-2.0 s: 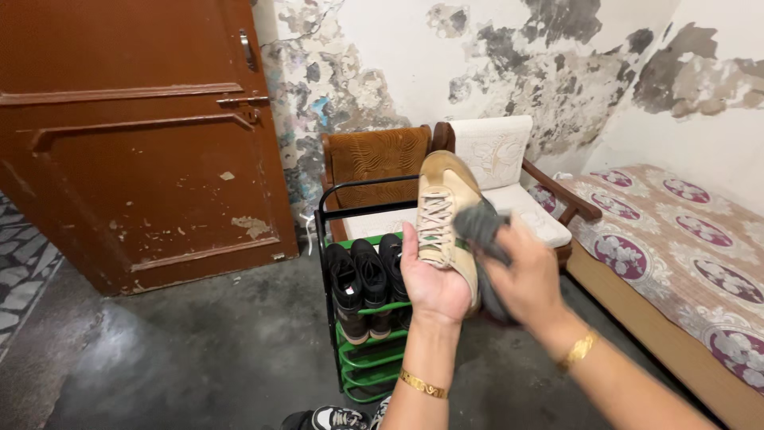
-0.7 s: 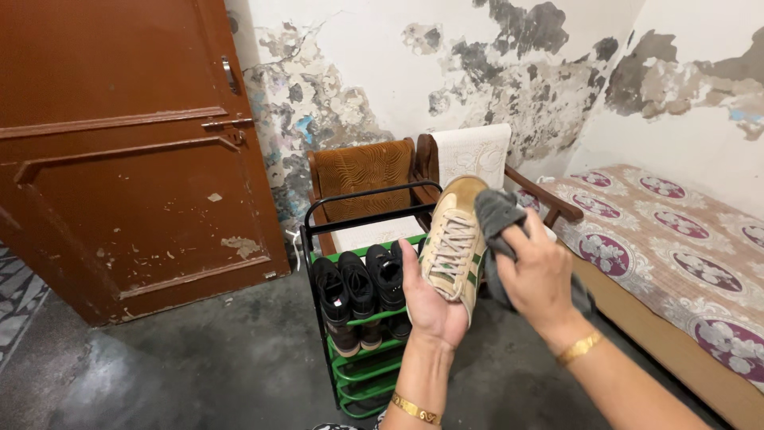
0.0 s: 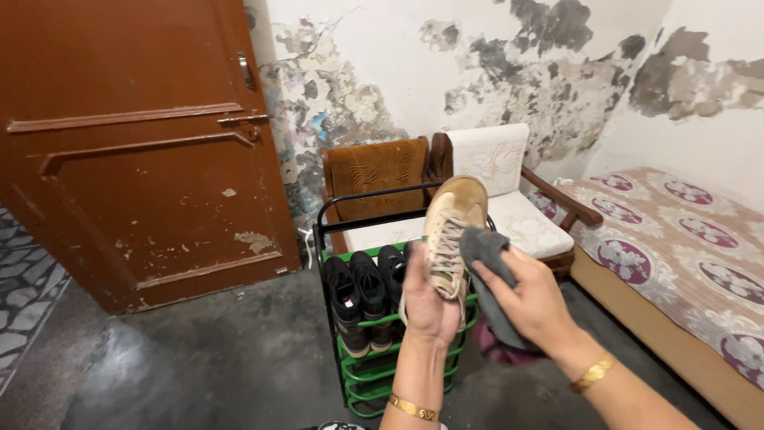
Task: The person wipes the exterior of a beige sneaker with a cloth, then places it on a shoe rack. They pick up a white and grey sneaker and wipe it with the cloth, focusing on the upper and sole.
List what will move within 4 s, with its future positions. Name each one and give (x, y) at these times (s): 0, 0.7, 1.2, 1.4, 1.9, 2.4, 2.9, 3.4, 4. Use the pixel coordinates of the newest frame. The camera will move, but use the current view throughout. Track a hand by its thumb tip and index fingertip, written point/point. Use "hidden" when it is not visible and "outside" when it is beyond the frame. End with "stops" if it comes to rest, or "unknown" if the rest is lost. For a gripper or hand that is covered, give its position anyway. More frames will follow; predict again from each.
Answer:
beige sneaker with green stripes: (451, 236) (449, 270) (453, 269) (435, 266) (427, 261) (427, 260) (456, 237) (442, 255) (433, 243)
grey and pink cloth: (492, 287) (509, 256) (522, 241) (483, 291) (480, 312) (473, 269) (532, 217) (453, 208) (475, 240)
left hand: (415, 246)/(446, 230) (489, 283)/(491, 261) (479, 278)/(486, 245) (485, 271)/(485, 253) (474, 263)/(467, 242) (477, 267)/(474, 247) (431, 239)/(459, 225) (403, 239)/(446, 207) (387, 246)/(423, 219)
right hand: (483, 269)/(483, 252) (503, 240)/(507, 216) (512, 219)/(506, 198) (486, 299)/(473, 267) (475, 304)/(467, 284) (475, 271)/(458, 242) (528, 158)/(528, 145) (429, 202)/(451, 178) (465, 169)/(463, 168)

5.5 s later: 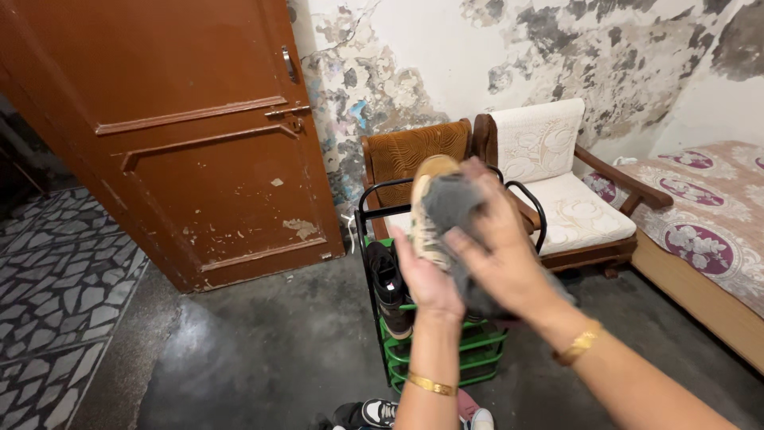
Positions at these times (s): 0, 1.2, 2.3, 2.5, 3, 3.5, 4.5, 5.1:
beige sneaker with green stripes: (427, 215) (397, 225) (474, 210) (463, 223) (488, 214) (491, 208) (519, 209) (505, 220)
grey and pink cloth: (460, 233) (454, 321) (502, 306) (500, 310) (511, 313) (516, 303) (533, 311) (526, 315)
left hand: (391, 229)/(433, 198) (350, 239)/(380, 199) (430, 239)/(418, 233) (422, 232)/(416, 216) (448, 239)/(456, 226) (478, 249)/(464, 232) (509, 251)/(512, 230) (466, 230)/(493, 223)
right hand: (454, 238)/(460, 192) (454, 266)/(425, 270) (505, 240)/(491, 231) (500, 250)/(483, 241) (520, 241)/(499, 236) (521, 244)/(505, 233) (544, 250)/(529, 236) (525, 264)/(519, 242)

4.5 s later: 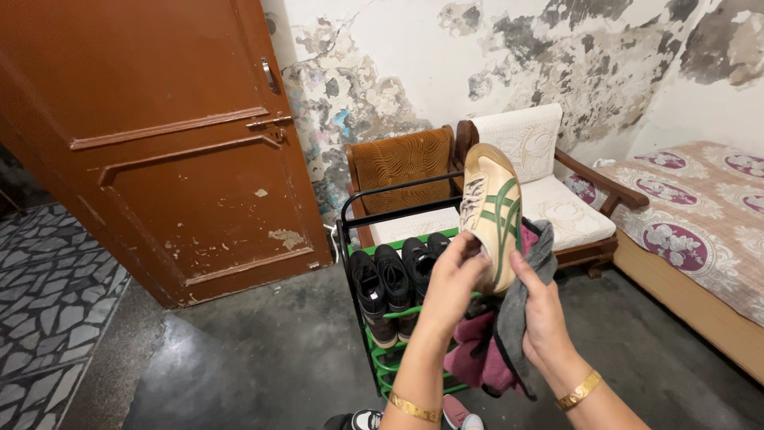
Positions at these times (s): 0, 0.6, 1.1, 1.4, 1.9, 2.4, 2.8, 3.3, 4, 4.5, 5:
beige sneaker with green stripes: (492, 215) (479, 227) (497, 221) (483, 223) (466, 236) (465, 287) (414, 249) (418, 254) (399, 219) (433, 242) (470, 249)
grey and pink cloth: (507, 317) (501, 320) (508, 322) (502, 323) (495, 332) (469, 214) (439, 284) (495, 315) (426, 254) (516, 264) (495, 218)
left hand: (483, 257)/(486, 236) (439, 237)/(466, 230) (442, 266)/(448, 249) (461, 261)/(446, 227) (472, 231)/(444, 183) (446, 245)/(448, 218) (416, 248)/(399, 219) (387, 235)/(378, 210) (416, 237)/(378, 207) (429, 246)/(388, 211) (474, 251)/(436, 214)
right hand: (516, 256)/(503, 241) (497, 269)/(494, 247) (521, 264)/(510, 244) (511, 269)/(500, 245) (493, 282)/(477, 264) (456, 227)/(470, 209) (444, 312)/(439, 285) (499, 324)/(492, 302) (432, 270)/(431, 239) (514, 209)/(510, 201) (493, 209)/(498, 199)

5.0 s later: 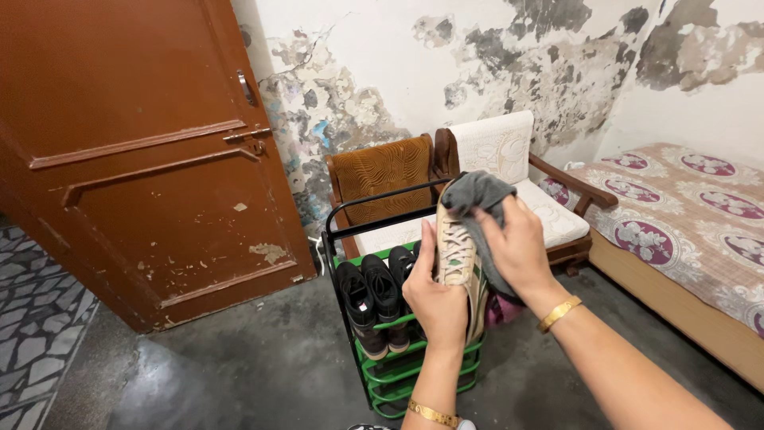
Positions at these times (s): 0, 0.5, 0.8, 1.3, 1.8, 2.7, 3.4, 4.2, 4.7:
beige sneaker with green stripes: (460, 253) (461, 253) (434, 285) (400, 261) (439, 274) (424, 252) (433, 256) (426, 242) (413, 230)
grey and pink cloth: (482, 221) (498, 220) (433, 241) (437, 316) (493, 234) (513, 347) (532, 335) (459, 303) (452, 272)
left hand: (464, 255)/(425, 220) (449, 252)/(429, 230) (423, 258)/(421, 243) (400, 260)/(417, 251) (431, 248)/(463, 269) (413, 256)/(396, 243) (406, 255)/(445, 238) (406, 246)/(424, 244) (414, 241)/(416, 236)
right hand: (480, 213)/(484, 202) (480, 181)/(489, 167) (437, 271)/(436, 246) (467, 341)/(454, 326) (490, 199)/(490, 176) (501, 286)/(486, 279) (504, 279)/(491, 274) (456, 326)/(455, 310) (457, 293)/(463, 284)

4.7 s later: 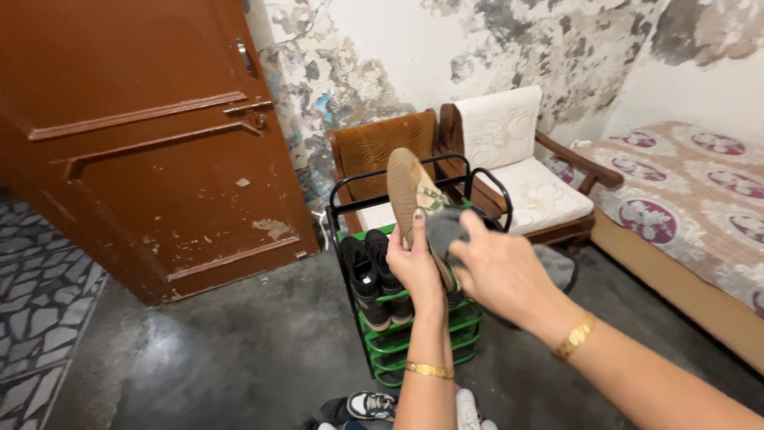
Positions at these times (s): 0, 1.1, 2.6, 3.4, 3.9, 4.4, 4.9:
beige sneaker with green stripes: (415, 203) (393, 217) (427, 229) (485, 269) (483, 231) (457, 239) (475, 244)
grey and pink cloth: (454, 245) (449, 303) (540, 254) (443, 176) (529, 228) (511, 306) (513, 300)
left hand: (416, 214)/(418, 210) (377, 214)/(381, 208) (391, 227)/(418, 211) (442, 219)/(475, 219) (444, 215)/(479, 209) (423, 225)/(394, 216) (466, 235)/(476, 228)
right hand: (458, 265)/(464, 256) (444, 296)/(447, 283) (532, 202)/(518, 179) (444, 169)/(455, 166) (516, 173)/(506, 186) (491, 259)/(476, 235) (505, 246)/(496, 232)

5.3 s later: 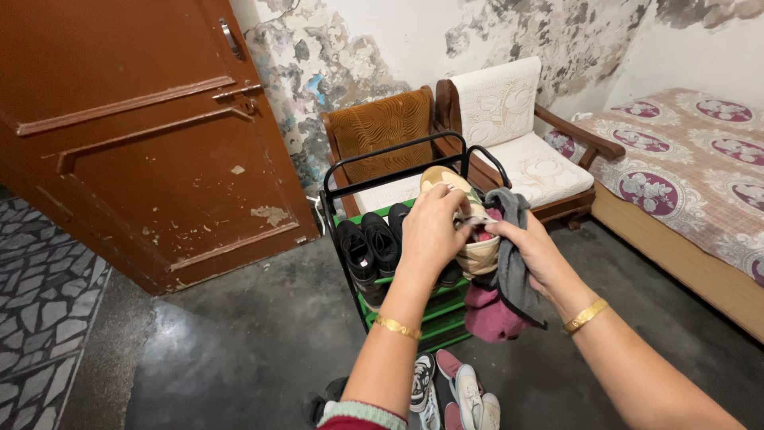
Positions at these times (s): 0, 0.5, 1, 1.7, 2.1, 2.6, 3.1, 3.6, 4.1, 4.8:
beige sneaker with green stripes: (470, 221) (467, 219) (457, 218) (464, 210) (463, 209) (459, 188) (457, 184) (436, 185) (433, 190) (401, 190)
grey and pink cloth: (506, 272) (502, 275) (498, 268) (500, 260) (499, 260) (492, 254) (482, 249) (481, 241) (480, 270) (448, 287)
left hand: (465, 228)/(460, 213) (461, 225)/(460, 211) (457, 231)/(461, 228) (449, 218)/(465, 217) (445, 225)/(451, 222) (443, 213)/(435, 210) (426, 195)/(457, 197) (428, 215)/(432, 188) (375, 199)/(421, 169) (336, 220)/(391, 175)
right hand: (493, 226)/(488, 210) (487, 229)/(486, 214) (485, 224)/(484, 212) (490, 220)/(490, 202) (489, 221)/(490, 202) (478, 228)/(499, 193) (466, 237)/(496, 200) (463, 249)/(476, 214) (479, 236)/(481, 205) (450, 267)/(427, 241)

